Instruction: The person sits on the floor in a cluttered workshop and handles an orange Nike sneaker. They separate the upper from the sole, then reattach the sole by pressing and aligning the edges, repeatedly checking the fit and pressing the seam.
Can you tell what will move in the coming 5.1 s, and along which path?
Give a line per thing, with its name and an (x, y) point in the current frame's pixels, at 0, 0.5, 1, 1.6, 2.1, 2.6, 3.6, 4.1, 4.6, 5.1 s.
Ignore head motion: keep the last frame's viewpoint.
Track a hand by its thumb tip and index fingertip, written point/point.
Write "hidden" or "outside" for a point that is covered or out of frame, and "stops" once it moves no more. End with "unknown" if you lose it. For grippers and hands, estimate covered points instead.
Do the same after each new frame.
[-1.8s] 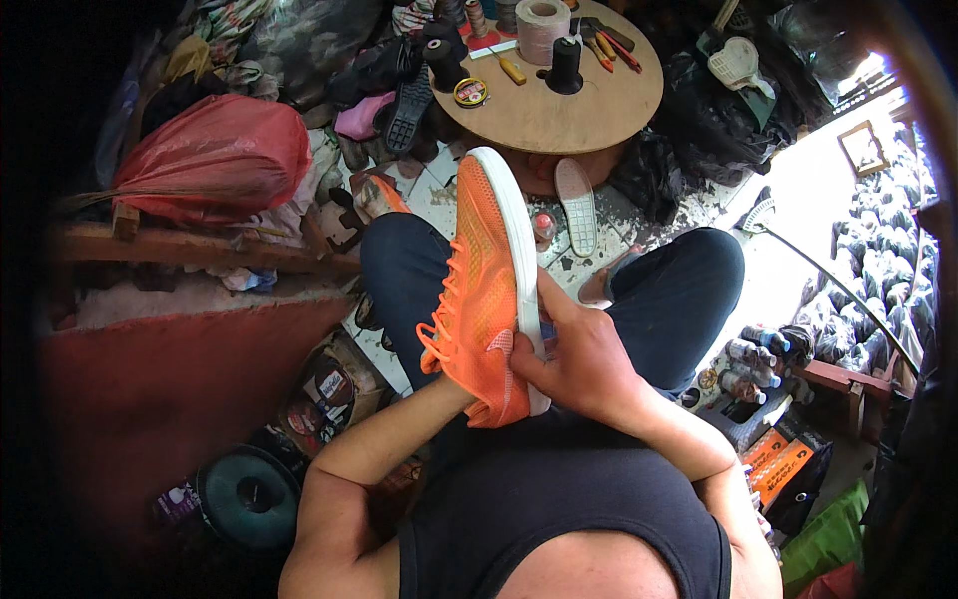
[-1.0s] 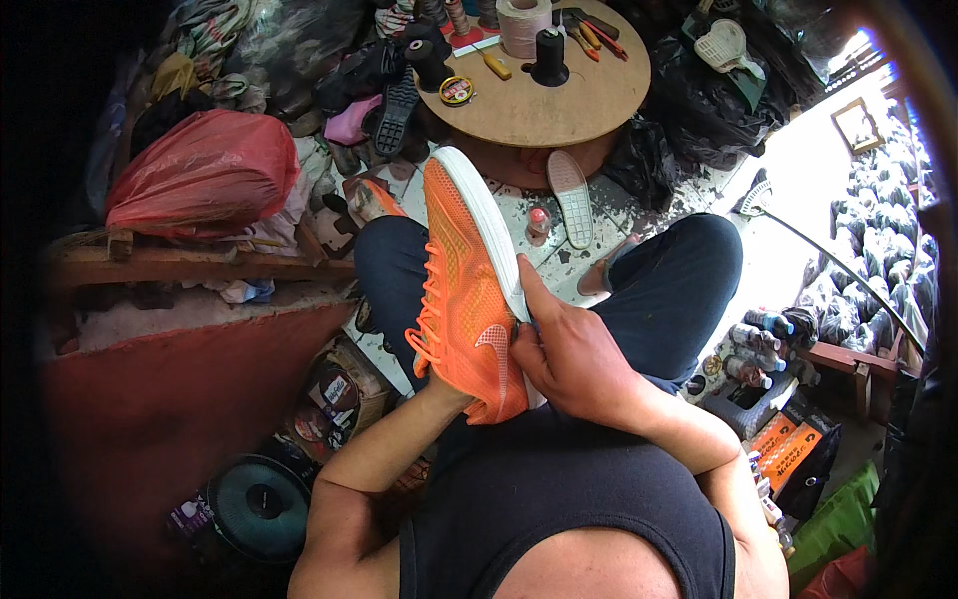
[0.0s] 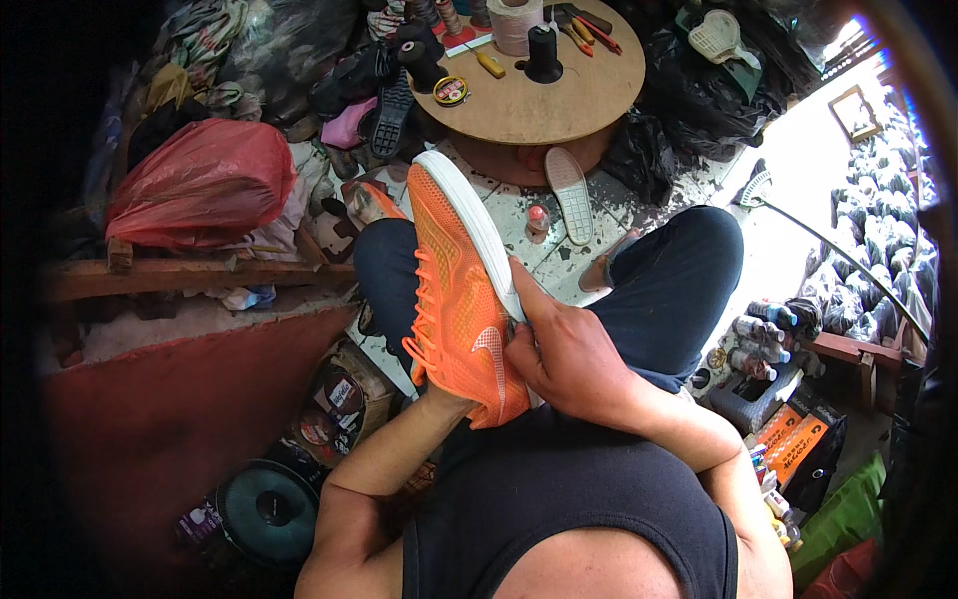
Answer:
orange Nike sneaker with white sole: (463, 294) (465, 291) (465, 287) (467, 288) (477, 286) (479, 285) (503, 280) (501, 286) (501, 288) (518, 274)
left hand: (485, 316)/(491, 264) (489, 316)/(492, 265) (451, 309)/(473, 267) (404, 328)/(453, 278) (494, 349)/(488, 315) (501, 357)/(495, 316) (494, 326)/(507, 281) (511, 334)/(503, 294) (504, 331)/(505, 305) (506, 367)/(526, 306)
right hand: (524, 333)/(521, 255) (514, 329)/(515, 251) (513, 314)/(500, 257) (515, 306)/(504, 257) (523, 299)/(511, 252) (530, 298)/(512, 257) (550, 246)/(496, 237) (548, 256)/(515, 228) (548, 259)/(512, 233) (566, 247)/(503, 246)

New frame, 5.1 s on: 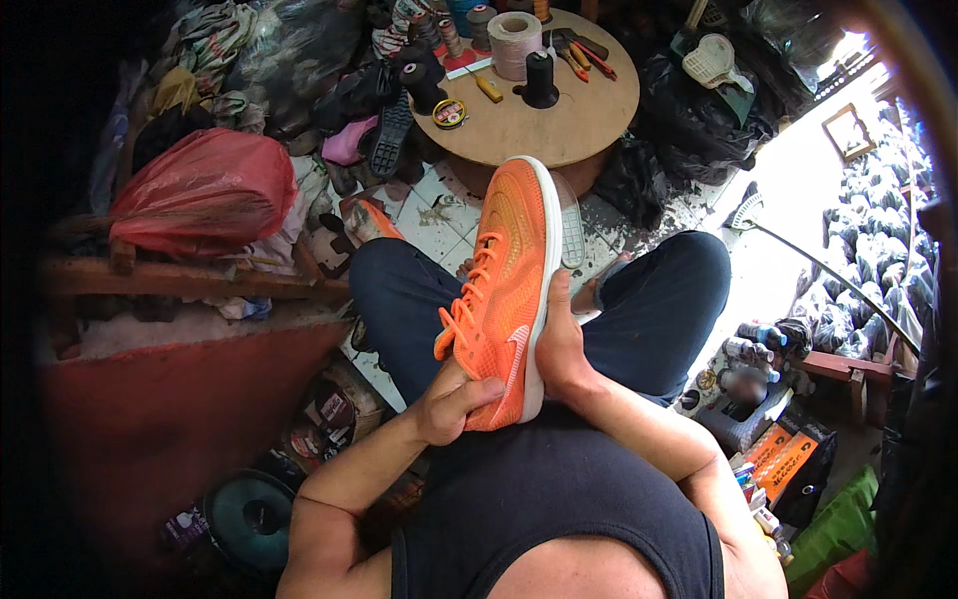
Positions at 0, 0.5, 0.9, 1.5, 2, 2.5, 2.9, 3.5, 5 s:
orange Nike sneaker with white sole: (507, 297) (516, 287) (519, 304) (513, 321) (513, 311) (506, 290) (510, 293) (491, 246) (516, 292)
left hand: (494, 385)/(515, 327) (531, 391)/(537, 355) (511, 299)/(516, 264) (502, 229)/(518, 206) (484, 221)/(493, 206) (475, 234)/(482, 221) (480, 225)/(472, 226) (521, 271)/(527, 241) (521, 341)/(536, 310)
right hand: (555, 271)/(494, 269) (565, 253)/(498, 256) (537, 258)/(492, 254) (530, 266)/(470, 282) (531, 263)/(472, 284) (537, 271)/(503, 274) (520, 296)/(509, 275) (489, 334)/(534, 242) (570, 247)/(557, 236)

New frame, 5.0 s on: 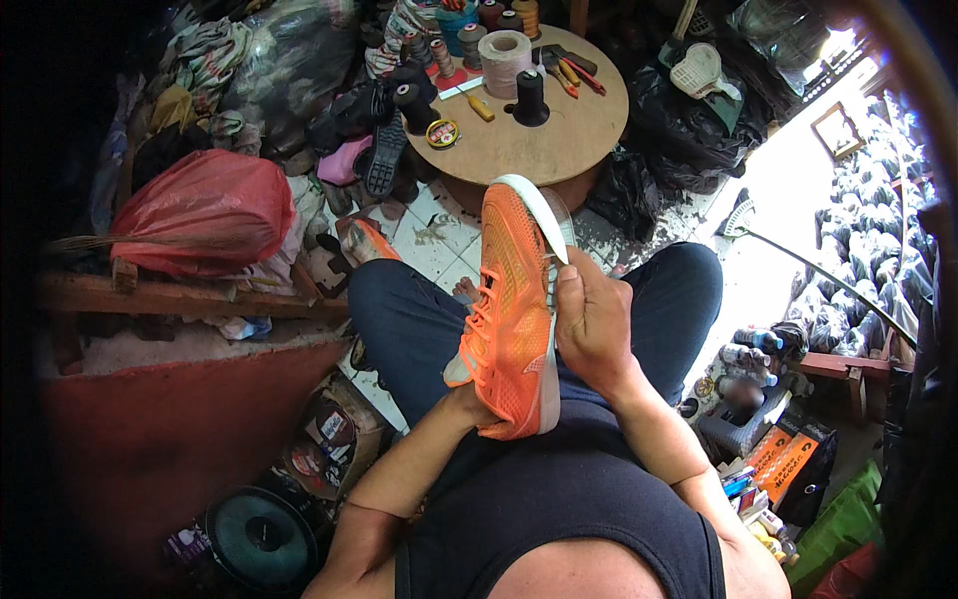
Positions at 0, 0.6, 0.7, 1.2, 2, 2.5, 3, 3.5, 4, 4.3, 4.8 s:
left hand: (518, 358)/(532, 326) (502, 340)/(500, 298) (505, 338)/(499, 294) (499, 284)/(504, 258) (512, 306)/(507, 278) (514, 300)/(505, 271) (510, 295)/(499, 265) (517, 297)/(508, 265) (518, 282)/(512, 247) (527, 280)/(539, 243) (520, 331)/(531, 300)
right hand: (563, 266)/(549, 255) (548, 267)/(541, 267) (539, 272)/(537, 270) (539, 269)/(544, 270) (526, 275)/(531, 262) (536, 282)/(524, 230) (528, 288)/(522, 230) (550, 284)/(552, 209) (549, 281)/(547, 210) (546, 278)/(543, 206) (566, 221)/(550, 172)

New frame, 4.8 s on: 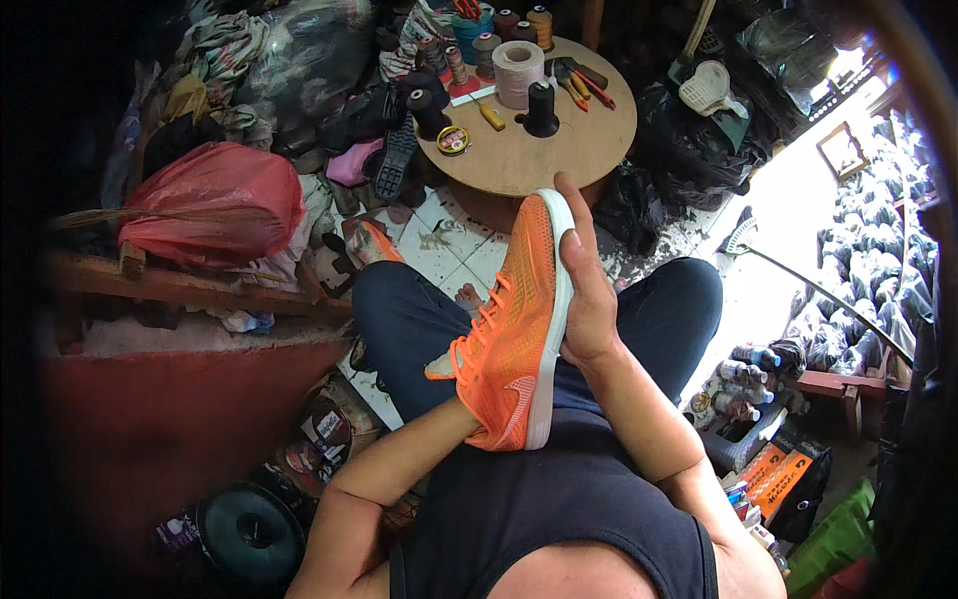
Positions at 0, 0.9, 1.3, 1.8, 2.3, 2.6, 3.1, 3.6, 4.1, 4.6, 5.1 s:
left hand: (521, 338)/(533, 307) (525, 341)/(531, 312) (526, 332)/(532, 300) (526, 323)/(530, 289) (530, 303)/(538, 272) (529, 290)/(536, 259) (539, 273)/(550, 240) (510, 290)/(537, 200) (490, 263)/(543, 194) (504, 240)/(551, 207) (532, 332)/(554, 297)
right hand: (572, 230)/(558, 182) (566, 233)/(556, 189) (575, 228)/(557, 188) (588, 230)/(558, 187) (582, 231)/(555, 189) (576, 244)/(551, 194) (584, 252)/(550, 191) (632, 292)/(549, 206) (621, 297)/(555, 203) (626, 226)/(592, 156) (599, 212)/(573, 180)

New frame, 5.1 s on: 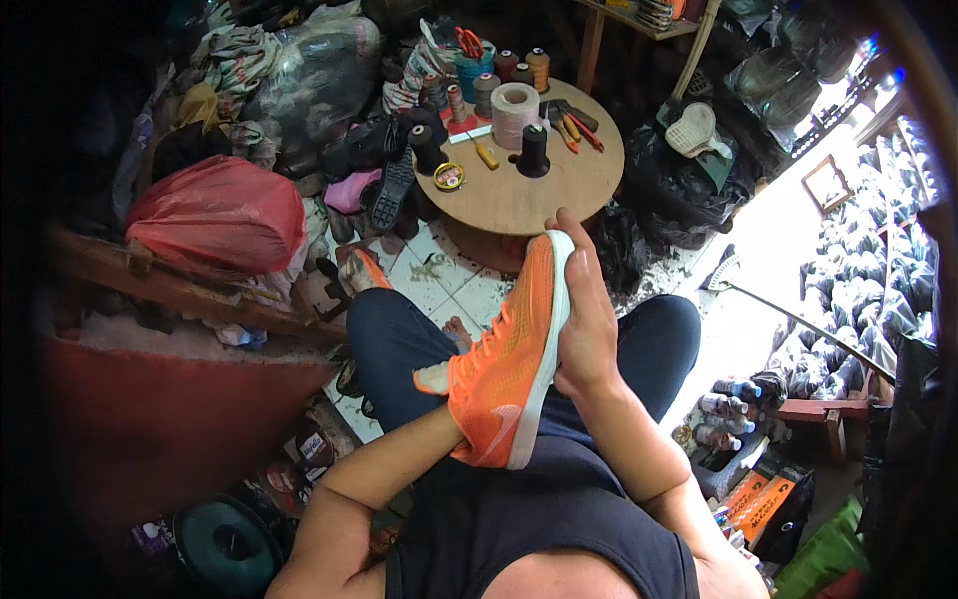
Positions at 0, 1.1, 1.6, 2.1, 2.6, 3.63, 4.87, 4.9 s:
orange Nike sneaker with white sole: (512, 355) (506, 358) (503, 346) (507, 354) (500, 352) (500, 339) (523, 348) (530, 348)
left hand: (517, 361)/(538, 330) (496, 386)/(509, 336) (484, 362)/(506, 324) (467, 375)/(498, 346) (454, 367)/(493, 344) (492, 389)/(507, 359) (485, 311)/(518, 304) (491, 313)/(522, 305)
right hand: (581, 251)/(559, 221) (568, 258)/(549, 223) (565, 286)/(540, 236) (559, 292)/(548, 249) (541, 298)/(528, 257) (541, 303)/(520, 272) (537, 302)/(499, 301) (542, 303)/(503, 302)

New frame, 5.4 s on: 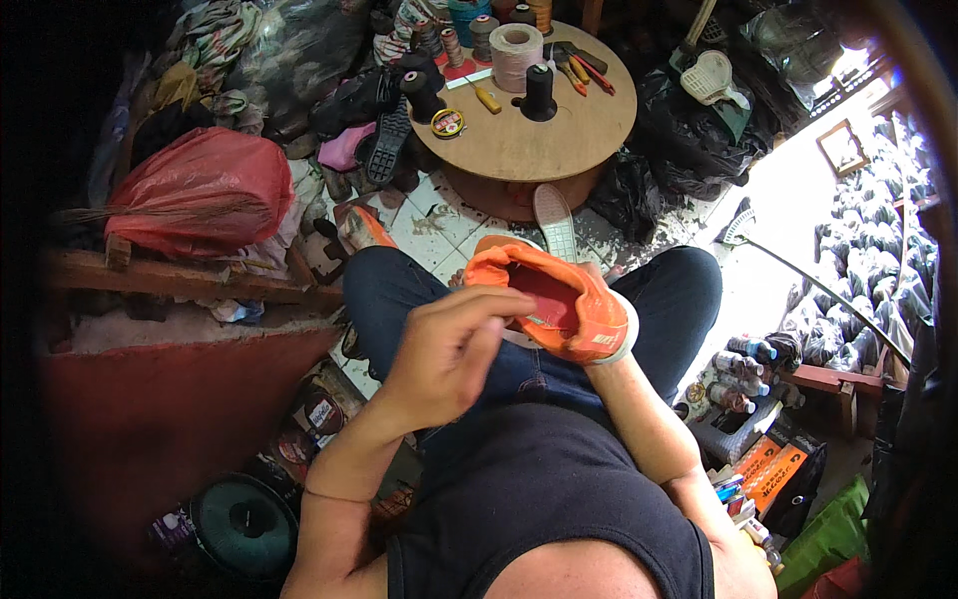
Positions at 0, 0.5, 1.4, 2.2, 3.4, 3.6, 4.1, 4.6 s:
orange Nike sneaker with white sole: (551, 299) (519, 302) (529, 333) (522, 337) (521, 330) (528, 328) (525, 336) (525, 337)
left hand: (497, 318)/(520, 291) (529, 270)/(541, 250) (548, 307)/(560, 261) (526, 296)/(552, 286) (533, 362)/(537, 316) (535, 359)/(541, 313) (533, 404)/(540, 350) (513, 415)/(530, 374)
right hand: (575, 261)/(529, 250) (530, 299)/(557, 227) (646, 355)/(609, 216) (641, 370)/(583, 281) (588, 264)/(568, 197) (593, 276)/(580, 193) (589, 280)/(572, 207) (569, 320)/(573, 256)

